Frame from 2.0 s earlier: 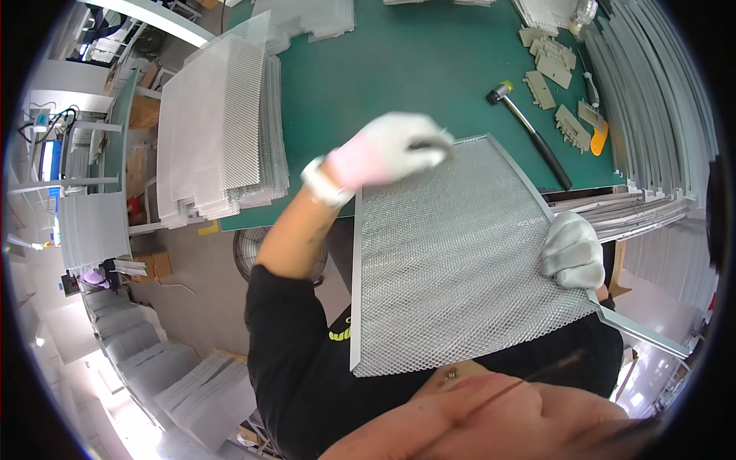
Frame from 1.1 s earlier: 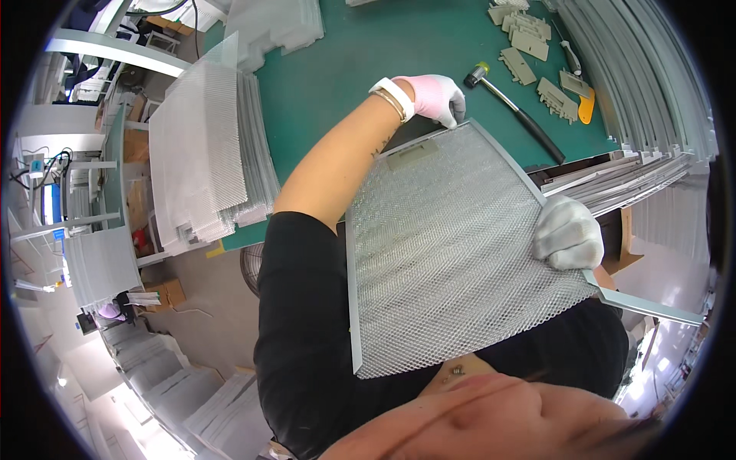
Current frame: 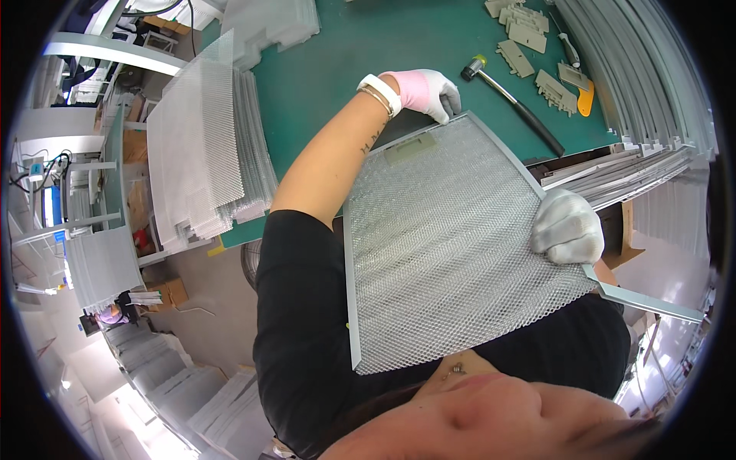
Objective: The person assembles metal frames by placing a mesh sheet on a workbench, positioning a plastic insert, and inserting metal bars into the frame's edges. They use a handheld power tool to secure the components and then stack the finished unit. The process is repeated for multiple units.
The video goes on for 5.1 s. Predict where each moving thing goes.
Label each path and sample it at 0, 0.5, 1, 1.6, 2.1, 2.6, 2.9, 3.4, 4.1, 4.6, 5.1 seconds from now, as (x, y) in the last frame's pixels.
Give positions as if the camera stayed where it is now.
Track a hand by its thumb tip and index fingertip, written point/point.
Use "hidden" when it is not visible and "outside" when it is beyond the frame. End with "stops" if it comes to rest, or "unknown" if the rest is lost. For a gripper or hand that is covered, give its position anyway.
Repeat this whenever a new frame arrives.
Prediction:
metal-framed mesh filter panel: (452, 242) (454, 242) (448, 243) (416, 170) (455, 234) (452, 228) (392, 133) (398, 92) (383, 111) (371, 128) (341, 131)
left hand: (443, 121)/(453, 111) (447, 119)/(454, 112) (428, 124)/(435, 122) (322, 269)/(329, 238) (379, 188)/(385, 159) (356, 181)/(357, 155) (298, 232)/(291, 185) (284, 147)/(276, 135) (268, 125)/(268, 122) (278, 126)/(262, 109) (264, 105)/(184, 120)
right hand: (545, 269)/(555, 255) (545, 269)/(554, 255) (554, 261)/(562, 243) (558, 116)/(551, 109) (551, 242)/(570, 227) (586, 217)/(567, 198) (551, 55)/(526, 44) (510, 27)/outside (556, 32)/outside (493, 44)/(423, 29) (426, 39)/(348, 29)

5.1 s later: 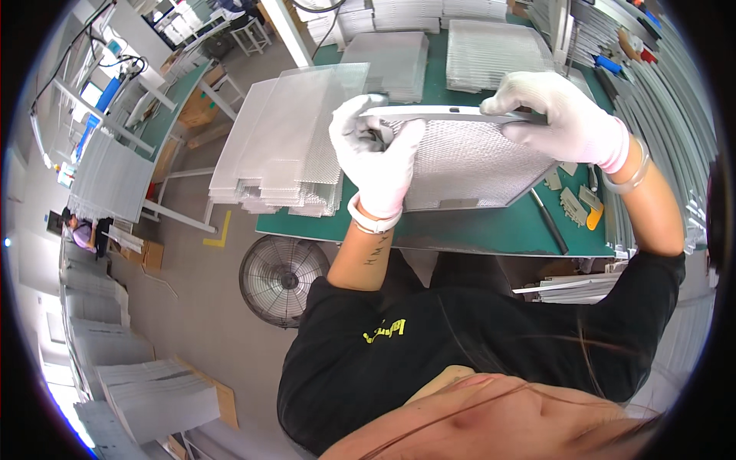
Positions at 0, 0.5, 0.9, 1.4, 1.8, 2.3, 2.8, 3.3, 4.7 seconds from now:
metal-framed mesh filter panel: (462, 159) (463, 154) (460, 154) (453, 158) (455, 163) (528, 141) (469, 152) stops
mallet with black handle and yellow-tipped head: (543, 210) (543, 210) (543, 210) (543, 210) (543, 210) (540, 207) (653, 194) (692, 220) (559, 210)
left hand: (421, 122)/(364, 96) (400, 115)/(377, 94) (380, 116)/(369, 94) (379, 116)/(373, 91) (398, 126)/(391, 103) (497, 107)/(521, 79) (568, 195)/(571, 159) (567, 185)/(560, 158) (578, 174)/(561, 173)
right hand: (521, 131)/(491, 108) (519, 122)/(475, 98) (517, 123)/(472, 100) (453, 116)/(423, 89) (456, 126)/(420, 107) (543, 217)/(549, 198) (647, 233)/(654, 197) (674, 241)/(696, 200) unknown

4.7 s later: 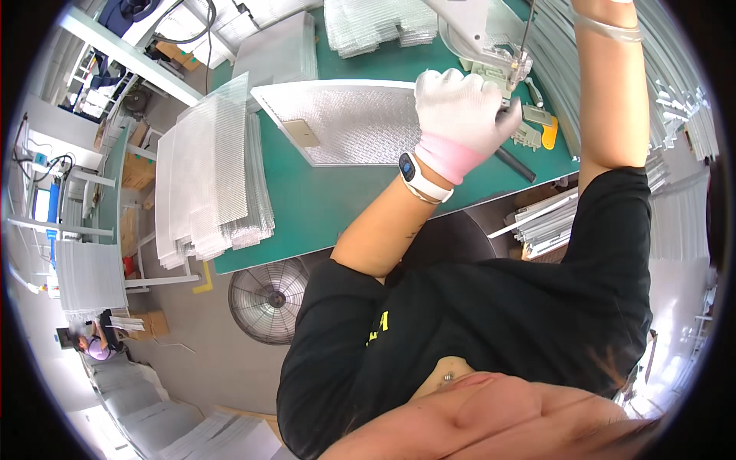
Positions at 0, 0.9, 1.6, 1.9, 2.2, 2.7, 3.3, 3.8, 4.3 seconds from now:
metal-framed mesh filter panel: (370, 123) (375, 122) (363, 129) (355, 132) (388, 170) (403, 199) (444, 220) (457, 237) (481, 237)
power drill with gray screw-feeder attachment: hidden (531, 5) (458, 39) (504, 33) (618, 78) (505, 140) (440, 93) (373, 198) (378, 153)
left hand: (510, 103)/(487, 108) (510, 108)/(505, 104) (505, 115)/(499, 112) (500, 115)/(494, 119) (462, 229)/(445, 232) (367, 204)/(352, 178) (421, 181)/(408, 171) (437, 230)/(438, 204) (456, 227)/(462, 194)

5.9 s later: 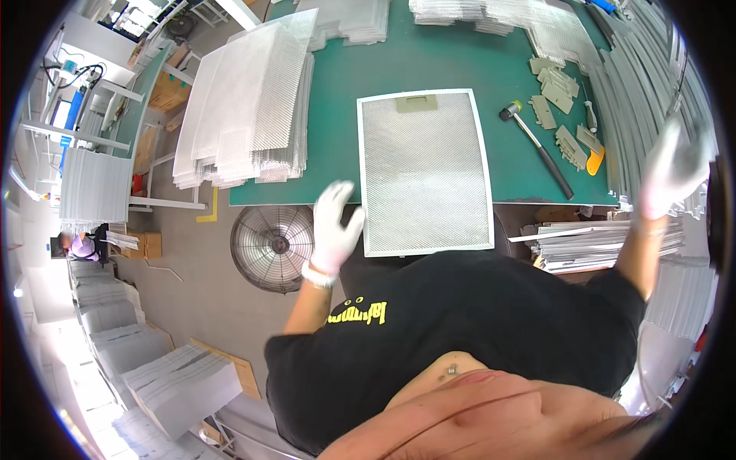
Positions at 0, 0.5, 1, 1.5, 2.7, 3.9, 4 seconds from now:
metal-framed mesh filter panel: (423, 170) (424, 171) (425, 172) (424, 172) (421, 127) (426, 160) (428, 164)
mallet with black handle and yellow-tipped head: (539, 146) (523, 110) (506, 111) (398, 112) (459, 139) hidden hidden
left hand: (361, 211)/(350, 187) (379, 247)/(383, 242) (377, 252)/(383, 245) (378, 251)/(385, 246) (390, 217)/(356, 188) (428, 235)/(426, 225) (423, 242)/(420, 235)
right hand: (659, 118)/(694, 110) (531, 135)/(531, 103) (516, 139)/(505, 111) (423, 129)/(400, 106) (490, 165)/(474, 134) (513, 128)/(517, 92) (504, 129)/(504, 88)

